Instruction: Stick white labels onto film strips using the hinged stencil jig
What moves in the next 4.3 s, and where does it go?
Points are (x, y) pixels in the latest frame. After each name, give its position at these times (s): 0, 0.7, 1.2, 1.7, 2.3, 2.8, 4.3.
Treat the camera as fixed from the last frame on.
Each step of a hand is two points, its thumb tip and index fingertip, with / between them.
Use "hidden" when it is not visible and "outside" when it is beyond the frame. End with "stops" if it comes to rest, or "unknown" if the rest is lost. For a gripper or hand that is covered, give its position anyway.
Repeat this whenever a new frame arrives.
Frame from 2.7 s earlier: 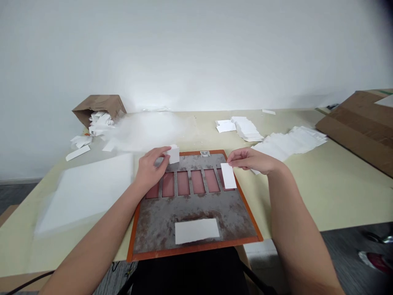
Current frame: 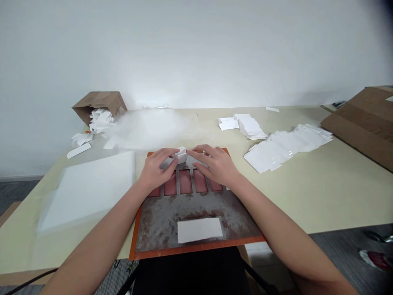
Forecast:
white rectangular label: hidden (215, 165) (215, 178) stops
right hand: (196, 161)/(187, 153) (220, 157)/(221, 157) (216, 169)/(218, 168) (217, 170)/(218, 168) (216, 170)/(218, 169) (217, 170)/(218, 169) (213, 171)/(213, 168)

